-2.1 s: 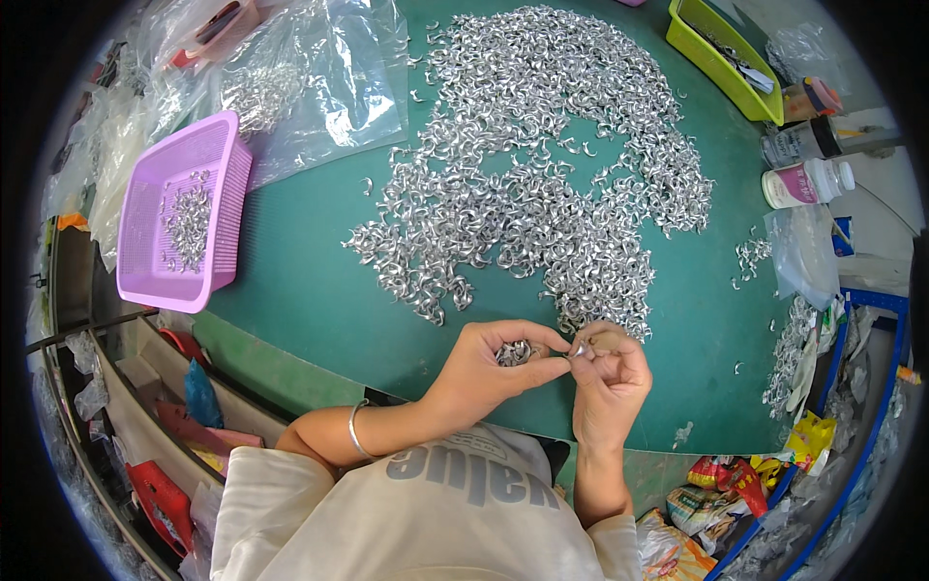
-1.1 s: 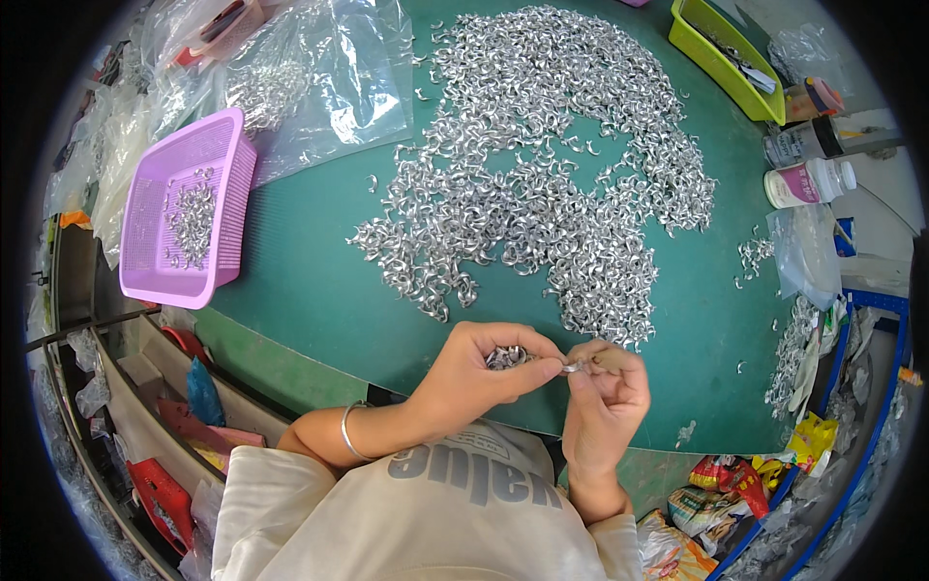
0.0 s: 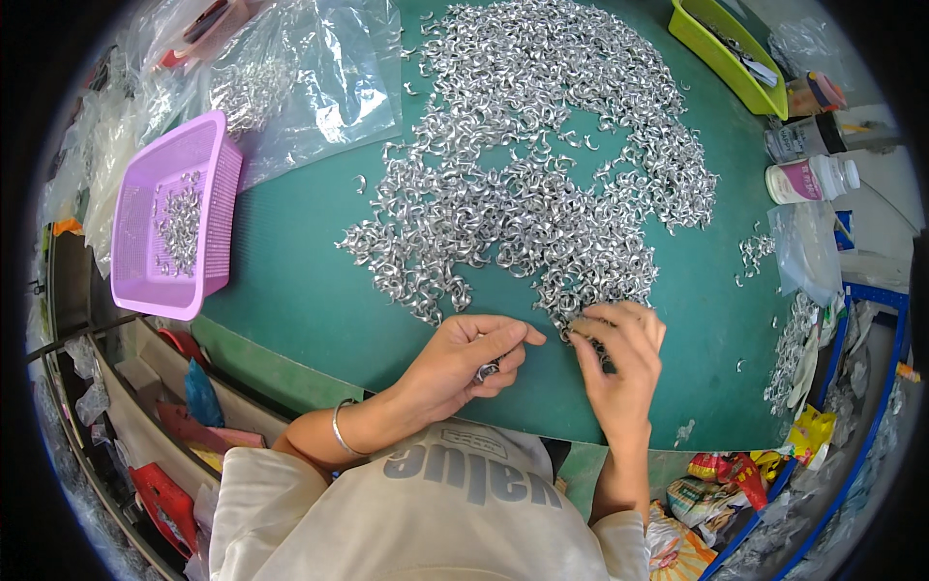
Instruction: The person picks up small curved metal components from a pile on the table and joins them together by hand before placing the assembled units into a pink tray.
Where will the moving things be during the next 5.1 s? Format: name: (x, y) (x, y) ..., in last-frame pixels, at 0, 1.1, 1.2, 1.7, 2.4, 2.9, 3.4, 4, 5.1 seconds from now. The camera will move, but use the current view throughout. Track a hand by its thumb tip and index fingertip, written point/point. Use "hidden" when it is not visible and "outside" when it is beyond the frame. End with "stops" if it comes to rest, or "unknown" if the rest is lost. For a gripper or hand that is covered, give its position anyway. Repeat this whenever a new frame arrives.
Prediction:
handful of curved metal components: (486, 370) (477, 340) (475, 339) (497, 327) (494, 310) (490, 330) (477, 339) (475, 362) (463, 369)
small curved metal component: hidden hidden hidden (553, 332) (563, 322) (564, 334) (555, 337) (546, 335) (544, 356)
left hand: (519, 324)/(538, 344) (515, 334)/(530, 344) (512, 333)/(528, 341) (541, 333)/(553, 326) (545, 323)/(550, 315) (542, 342)/(548, 330) (534, 354)/(540, 327) (525, 350)/(529, 332) (525, 366)/(533, 343)
right hand: (582, 332)/(588, 316) (572, 264)/(574, 259) (583, 271)/(586, 267) (558, 326)/(560, 317) (559, 329)/(576, 304) (564, 341)/(560, 324) (558, 344)/(556, 328) (546, 339)/(564, 329) (539, 356)/(528, 334)

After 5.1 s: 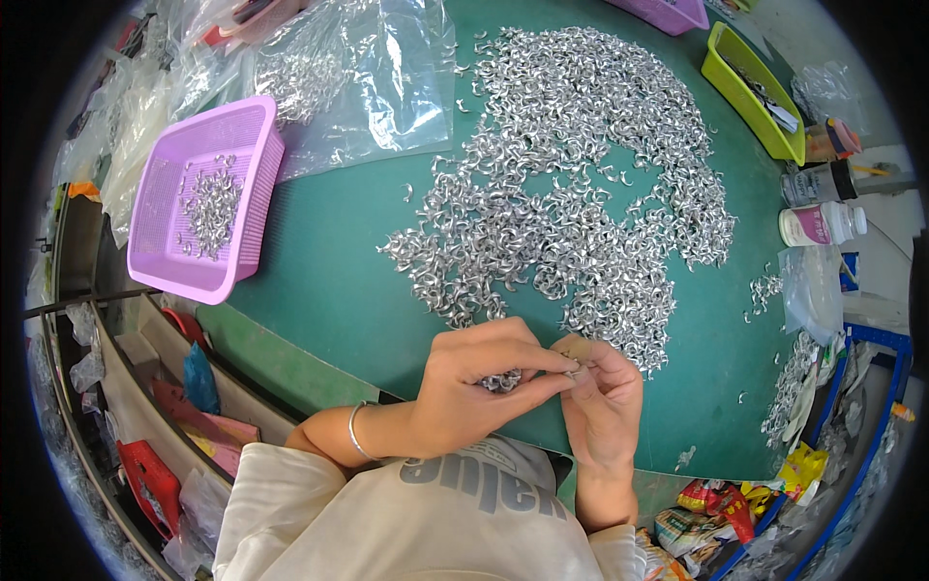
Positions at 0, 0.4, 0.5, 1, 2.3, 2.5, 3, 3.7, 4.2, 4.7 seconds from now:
handful of curved metal components: (501, 381) (507, 352) (506, 349) (508, 368) (493, 350) (493, 339) (494, 340) (518, 354) (515, 358) (520, 383)
small curved metal component: (575, 373) (574, 369) (573, 366) (560, 347) (557, 360) (552, 352) (554, 351) hidden hidden hidden
small curved metal component: hidden hidden hidden hidden hidden hidden (615, 319) (583, 363) (580, 370) (563, 371)
left hand: (558, 382)/(569, 361) (554, 364)/(555, 364) (552, 358)/(556, 366) (541, 331)/(549, 351) (536, 357)/(548, 348) (533, 344)/(551, 343) (532, 342)/(549, 347) (564, 364)/(568, 356) (560, 369)/(563, 361) (549, 367)/(570, 374)
right hand: (569, 373)/(561, 352) (577, 368)/(572, 359) (575, 366)/(571, 359) (591, 274)/(598, 250) (602, 318)/(604, 301) (602, 319)/(604, 304) (615, 327)/(623, 312) (588, 371)/(612, 341) (574, 378)/(602, 351) (581, 362)/(599, 338)

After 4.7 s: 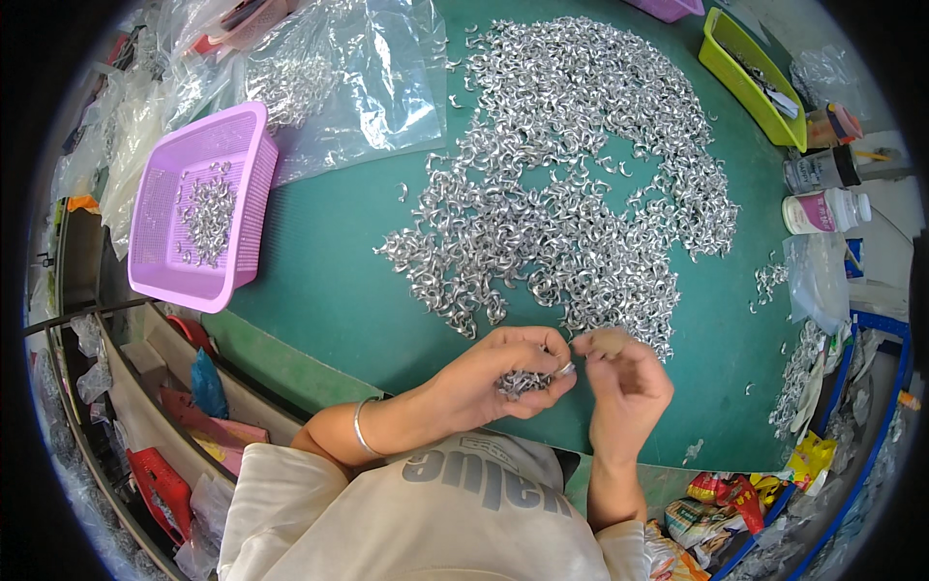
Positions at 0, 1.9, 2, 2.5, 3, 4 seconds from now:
handful of curved metal components: (523, 382) (518, 351) (517, 355) (515, 362) (508, 362) (500, 372)
left hand: (551, 365)/(573, 372) (560, 361)/(565, 360) (559, 367)/(565, 360) (558, 367)/(563, 373) (553, 353)/(558, 379) (524, 321)/(542, 354)
right hand: (584, 358)/(602, 334) (564, 380)/(581, 356) (566, 381)/(581, 356) (566, 382)/(583, 364) (569, 379)/(577, 365) (563, 364)/(564, 342)

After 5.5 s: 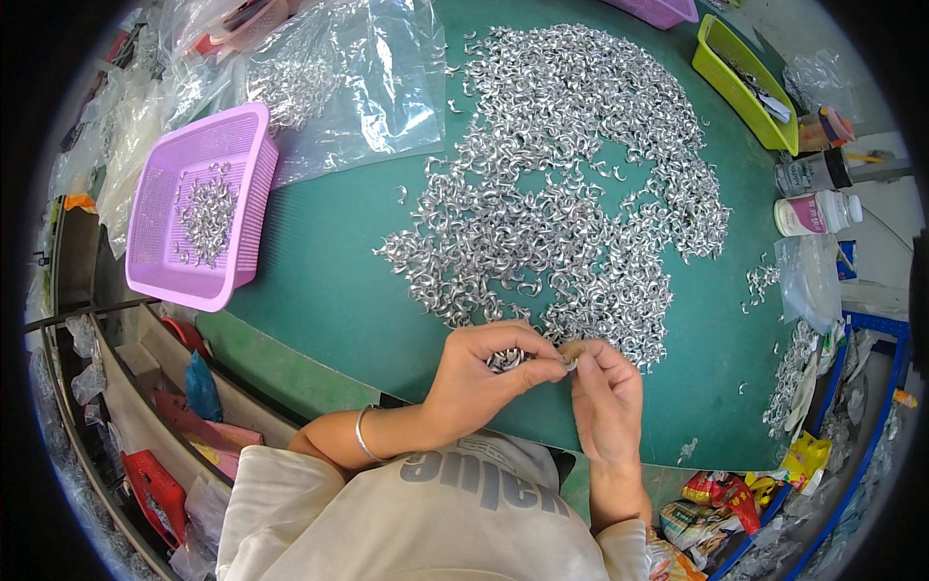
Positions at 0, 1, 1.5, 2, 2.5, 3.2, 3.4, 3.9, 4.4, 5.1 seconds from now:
handful of curved metal components: (505, 360) (501, 372) (496, 380) (493, 342) (453, 310) (475, 338) (478, 344) (482, 343) (504, 343) (533, 357)
small curved metal component: (570, 366) (570, 382) (570, 388) (593, 335) hidden hidden hidden hidden hidden hidden
small curved metal component: hidden hidden hidden hidden hidden hidden hidden (611, 306) (617, 326) (602, 353)
left hand: (554, 368)/(554, 362) (551, 382)/(559, 375) (549, 393)/(557, 378) (536, 343)/(546, 332) (491, 302)/(505, 297) (486, 293)/(514, 313) (485, 296)/(516, 329) (516, 319)/(532, 335) (542, 339)/(553, 342) (575, 367)/(582, 346)
right hand: (580, 358)/(563, 352) (552, 394)/(576, 367) (553, 401)/(575, 372) (586, 345)/(596, 323) (638, 198)/(628, 194) (547, 272)/(552, 233) (561, 296)/(554, 272) (604, 318)/(620, 313) (615, 329)/(626, 307) (603, 362)/(609, 338)

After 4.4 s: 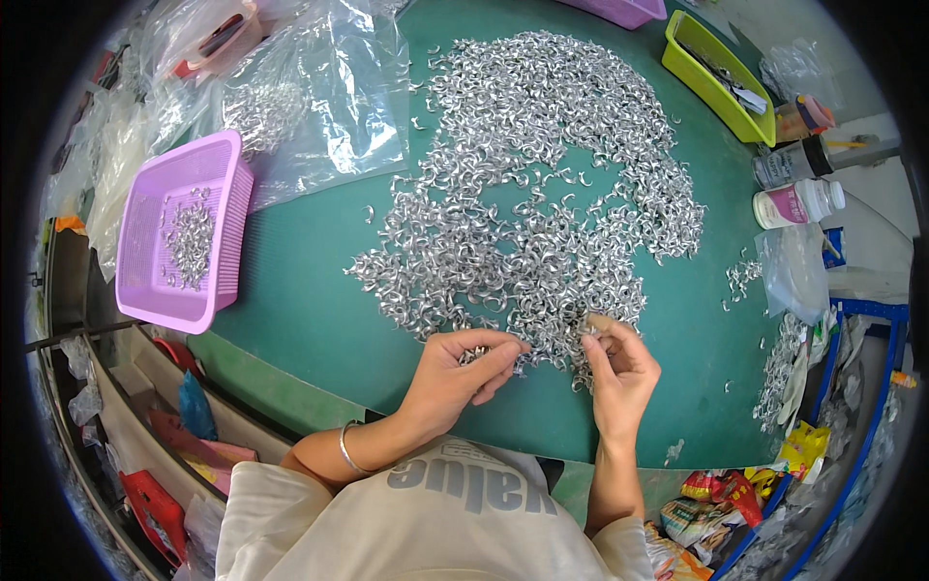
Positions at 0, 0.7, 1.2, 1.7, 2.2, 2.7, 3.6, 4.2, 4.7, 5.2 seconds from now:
handful of curved metal components: (473, 354) (502, 368) (496, 376) (496, 384) (495, 391) (491, 388) (494, 393) (481, 370) (463, 356) (460, 351)
small curved metal component: (589, 333) (572, 361) (562, 372) (559, 379) (558, 385) (557, 384) (557, 386) (537, 378) (512, 366) hidden
left hand: (511, 349)/(523, 352) (544, 376)/(551, 355) (544, 381)/(553, 363) (544, 390)/(550, 372) (541, 393)/(546, 379) (534, 387)/(541, 373) (539, 398)/(544, 385) (522, 375)/(529, 373) (497, 354)/(507, 356) (495, 351)/(507, 349)
right hand: (587, 336)/(597, 313) (573, 370)/(578, 345) (562, 378)/(569, 355) (551, 384)/(557, 361) (545, 389)/(551, 366) (546, 396)/(562, 375) (548, 389)/(551, 370) (575, 359)/(581, 342) (543, 272)/(546, 241) (547, 282)/(555, 267)

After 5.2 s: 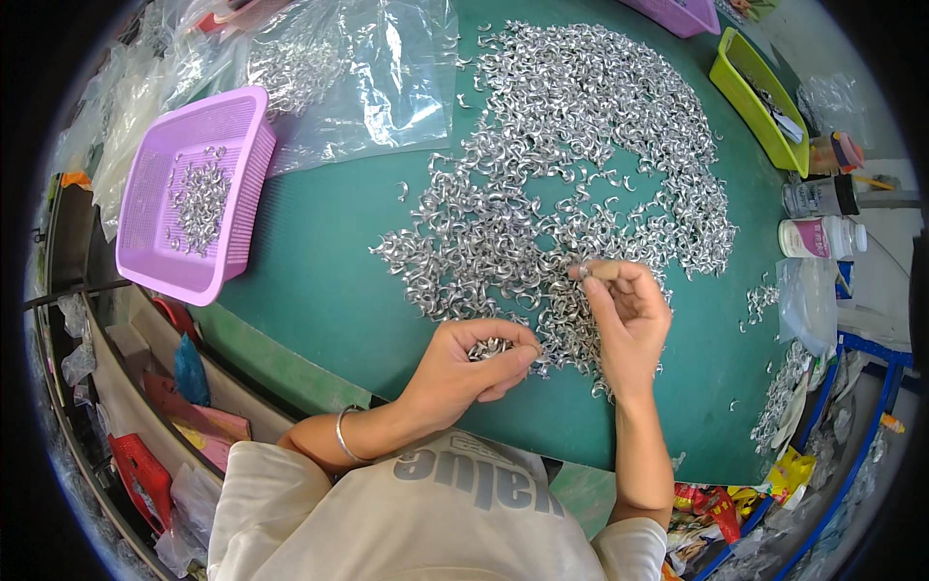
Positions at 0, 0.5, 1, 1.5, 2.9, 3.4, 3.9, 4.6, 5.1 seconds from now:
handful of curved metal components: (489, 349) (509, 350) (513, 385) (514, 402) (505, 419) (517, 426) (505, 430) (494, 414) (489, 414)
small curved metal component: (584, 272) (577, 356) (588, 387) (590, 402) (585, 415) (603, 423) (588, 433) (582, 433) (577, 430)
left hand: (527, 352)/(537, 351) (551, 353)/(563, 348) (561, 390)/(576, 375) (565, 411)/(580, 392) (556, 422)/(574, 406) (574, 433)/(590, 415) (564, 438)/(579, 420) (553, 439)/(570, 420) (548, 437)/(564, 422)
right hand: (584, 285)/(594, 271) (580, 364)/(594, 345) (592, 392)/(605, 385) (602, 409)/(598, 412) (588, 409)/(589, 415) (601, 411)/(598, 422) unknown

